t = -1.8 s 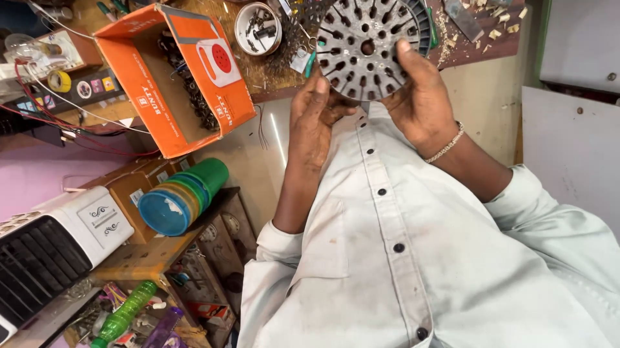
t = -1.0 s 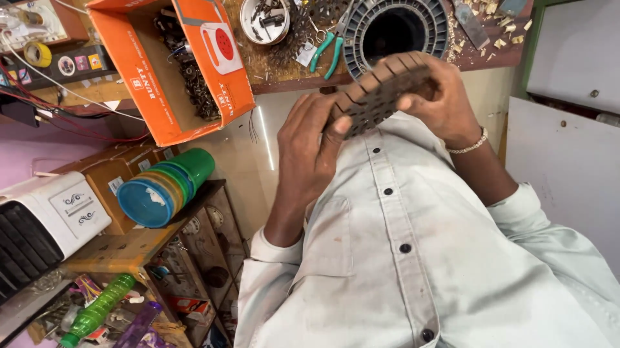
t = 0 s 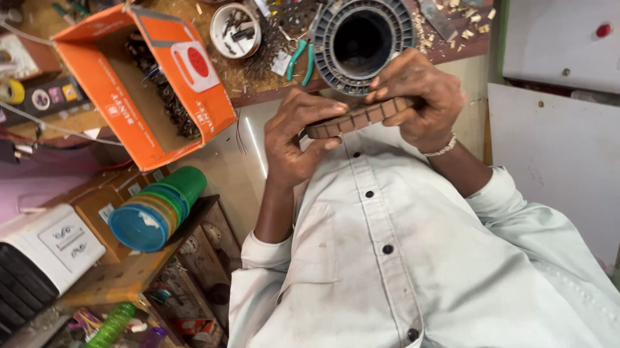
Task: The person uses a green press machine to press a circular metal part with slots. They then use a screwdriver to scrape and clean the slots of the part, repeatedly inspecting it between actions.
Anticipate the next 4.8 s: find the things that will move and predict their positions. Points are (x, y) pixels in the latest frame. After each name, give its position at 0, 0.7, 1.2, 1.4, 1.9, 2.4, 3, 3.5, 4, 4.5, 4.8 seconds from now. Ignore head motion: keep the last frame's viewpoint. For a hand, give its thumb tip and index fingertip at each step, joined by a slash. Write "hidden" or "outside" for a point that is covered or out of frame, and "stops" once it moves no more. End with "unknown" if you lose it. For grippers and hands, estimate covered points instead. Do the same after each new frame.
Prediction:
slotted circular metal disc: (360, 117) (343, 104) (340, 97) (344, 97) (351, 122) (322, 105) (336, 104) (333, 121) (327, 95) (358, 55) (341, 46)
left hand: (345, 143)/(338, 108) (322, 97)/(318, 91) (307, 100)/(311, 82) (330, 119)/(323, 86) (350, 142)/(340, 112) (274, 96)/(283, 83) (283, 76)/(314, 61) (336, 93)/(363, 101) (312, 89)/(330, 71) (337, 114)/(327, 66) (332, 105)/(310, 45)
right hand: (388, 131)/(385, 95) (368, 91)/(356, 67) (385, 82)/(355, 73) (395, 93)/(369, 70) (382, 128)/(363, 103) (368, 101)/(348, 91) (395, 93)/(359, 61) (352, 109)/(312, 73) (358, 64)/(337, 56) (389, 16)/(353, 26) (371, 37)/(340, 38)

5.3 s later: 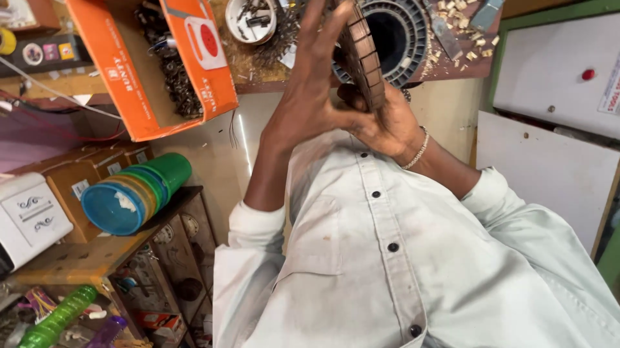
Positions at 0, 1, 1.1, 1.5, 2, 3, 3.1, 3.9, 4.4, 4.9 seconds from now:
slotted circular metal disc: (361, 53) (361, 69) (365, 71) (374, 71) (370, 59) (362, 73) (363, 73) (365, 62) (365, 51) (370, 38)
left hand: (375, 136)/(335, 22) (380, 137)/(331, 19) (381, 144)/(335, 23) (377, 142)/(347, 16) (379, 106)/(340, 2) (351, 64)/(339, 43) (356, 70)/(344, 49) (329, 47)/(325, 27) (303, 33)/(316, 7) (313, 34)/outside
right hand: (371, 72)/(351, 84) (385, 162)/(373, 19) (384, 166)/(373, 21) (378, 157)/(386, 11) (368, 139)/outside (393, 83)/(371, 45) (383, 80)/(370, 46) (412, 41)/(390, 38) (434, 41)/(384, 58) (435, 38)/(391, 39)

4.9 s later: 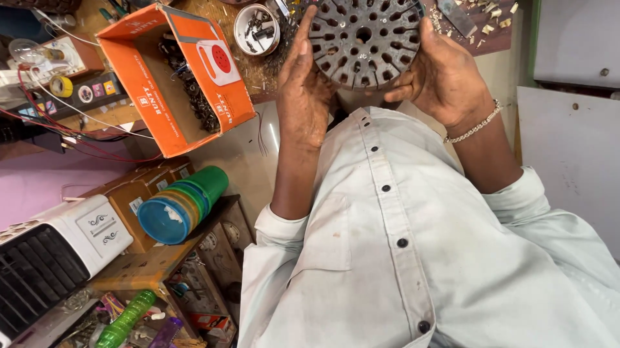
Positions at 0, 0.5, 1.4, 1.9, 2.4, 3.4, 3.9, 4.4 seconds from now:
slotted circular metal disc: (365, 37) (363, 37) (372, 103) (360, 47) (366, 43) (366, 49) (359, 63) (369, 116)
left hand: (304, 44)/(314, 6) (297, 46)/(310, 9) (321, 79)/(336, 43) (304, 57)/(307, 20) (305, 70)/(301, 24) (338, 101)/(297, 20) (335, 88)/(291, 24) (379, 137)/(371, 113)
right hand: (433, 27)/(390, 34) (433, 25)/(385, 27) (430, 87)/(388, 60) (427, 42)/(387, 34) (437, 31)/(396, 44) (425, 55)/(395, 28) (395, 88)/(391, 40) (398, 104)/(380, 95)

